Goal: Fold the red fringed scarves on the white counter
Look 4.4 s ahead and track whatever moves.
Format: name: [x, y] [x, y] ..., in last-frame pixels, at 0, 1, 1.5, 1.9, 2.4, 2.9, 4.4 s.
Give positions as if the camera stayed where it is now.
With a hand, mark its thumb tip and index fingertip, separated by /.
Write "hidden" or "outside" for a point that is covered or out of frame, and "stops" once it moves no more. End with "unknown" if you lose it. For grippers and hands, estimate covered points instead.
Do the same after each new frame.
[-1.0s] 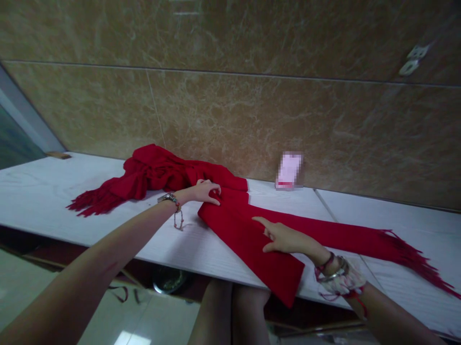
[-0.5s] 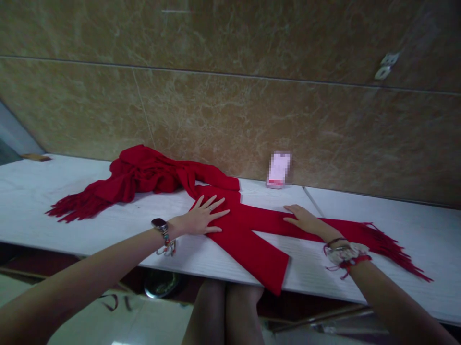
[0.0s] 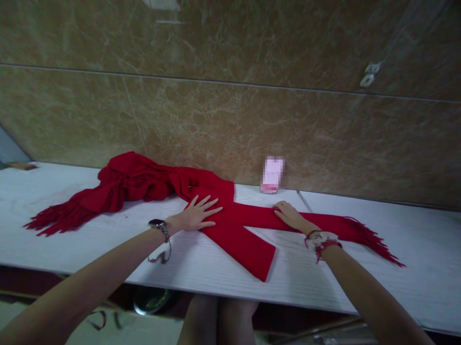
red fringed scarf folded into a long strip: [234, 218] [239, 212] [247, 213] [249, 213] [240, 232] [242, 228] [225, 223]
left hand: [214, 225]/[222, 210] [221, 231]/[231, 215] [234, 237]/[244, 223] [234, 236]/[242, 224] [238, 226]/[237, 223] [235, 220]/[233, 217] [202, 189]/[198, 176]

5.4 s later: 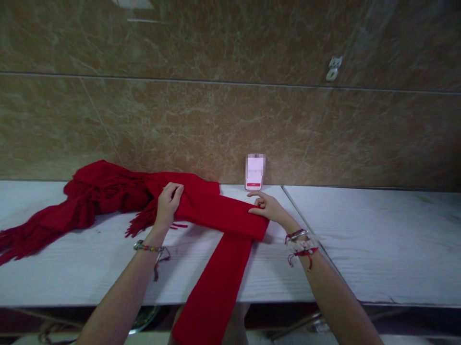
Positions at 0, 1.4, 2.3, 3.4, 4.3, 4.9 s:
red fringed scarf folded into a long strip: [223, 220] [225, 200] [243, 215] [249, 214] [244, 215] [214, 211]
left hand: [182, 187]/[184, 192] [160, 191]/[161, 192] [213, 221]/[218, 208] [171, 215]/[163, 190] [172, 203]/[171, 197] [108, 209]/[105, 207]
right hand: [248, 212]/[246, 199] [285, 194]/[284, 190] [303, 217]/[306, 217] [295, 207]/[291, 199] [207, 225]/[202, 215] [218, 224]/[211, 216]

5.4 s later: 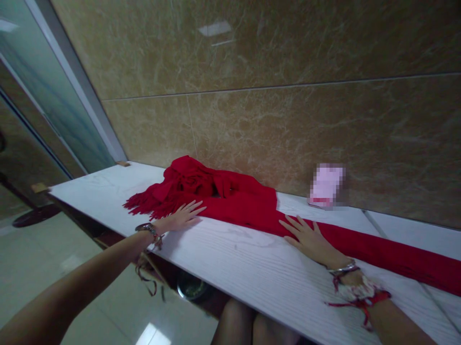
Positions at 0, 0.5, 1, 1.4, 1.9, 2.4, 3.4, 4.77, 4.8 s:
red fringed scarf folded into a long strip: [277, 222] [290, 241] [287, 235] [291, 238] [291, 239] [295, 240] [294, 240] [280, 240] [280, 240]
left hand: [200, 220]/[205, 210] [188, 217]/[194, 210] [203, 226]/[208, 219] [189, 212]/[203, 215] [193, 217]/[202, 218] [188, 214]/[201, 217] [218, 236]/[228, 225] [249, 241]/[263, 239] [249, 240]/[262, 239]
right hand: [284, 237]/[278, 222] [317, 267]/[304, 247] [261, 243]/[253, 232] [266, 237]/[254, 231] [262, 242]/[253, 238] [264, 240]/[253, 236] [269, 253]/[259, 236] [296, 256]/[286, 248] [297, 256]/[286, 248]

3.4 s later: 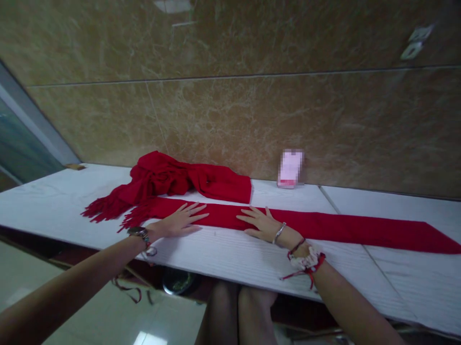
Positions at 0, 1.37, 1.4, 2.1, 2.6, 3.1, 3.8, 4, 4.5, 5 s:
red fringed scarf folded into a long strip: [267, 218] [255, 220] [255, 220] [255, 221] [258, 221] [244, 218] [254, 219] [258, 219] stops
left hand: [198, 227]/[208, 215] [228, 226]/[240, 222] [228, 225]/[240, 222] [226, 233]/[237, 228] [248, 236]/[259, 226] [275, 230]/[282, 223] [334, 242]/[335, 232] [340, 247]/[345, 236] [331, 238]/[339, 236] [338, 247]/[350, 241]
right hand: [245, 233]/[237, 220] [268, 231]/[260, 226] [269, 231]/[260, 226] [277, 233]/[264, 233] [274, 232]/[268, 234] [300, 232]/[292, 218] [380, 241]/[356, 227] [390, 245]/[363, 230] [398, 239]/[376, 232] [412, 249]/[390, 243]

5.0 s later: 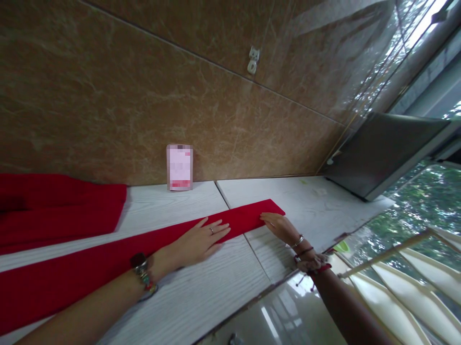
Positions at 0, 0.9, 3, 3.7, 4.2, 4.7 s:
red fringed scarf folded into a long strip: [130, 251] [106, 264] [109, 261] [102, 266] [94, 269] [79, 268]
left hand: [222, 246]/[232, 233] [213, 261]/[220, 240] [183, 260]/[192, 238] outside outside [172, 263]/[182, 238]
right hand: [266, 220]/[256, 220] [238, 217]/[232, 209] unknown

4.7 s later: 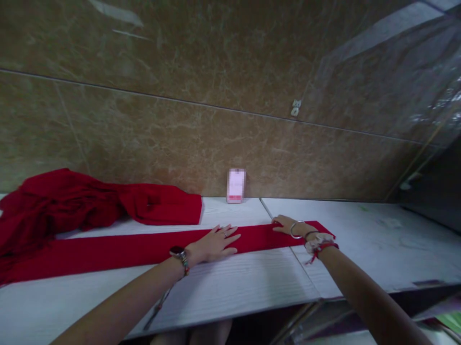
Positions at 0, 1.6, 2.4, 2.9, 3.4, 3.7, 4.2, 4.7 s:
red fringed scarf folded into a long strip: [184, 241] [185, 238] [197, 239] [189, 238] [191, 235] [192, 229] [198, 230] [197, 231]
left hand: [237, 252]/[240, 237] [248, 230]/[251, 227] [252, 232]/[257, 226] [235, 237]/[239, 226] [233, 237]/[235, 225] [214, 239]/[218, 225] [214, 238]/[218, 226] [164, 246]/[174, 236]

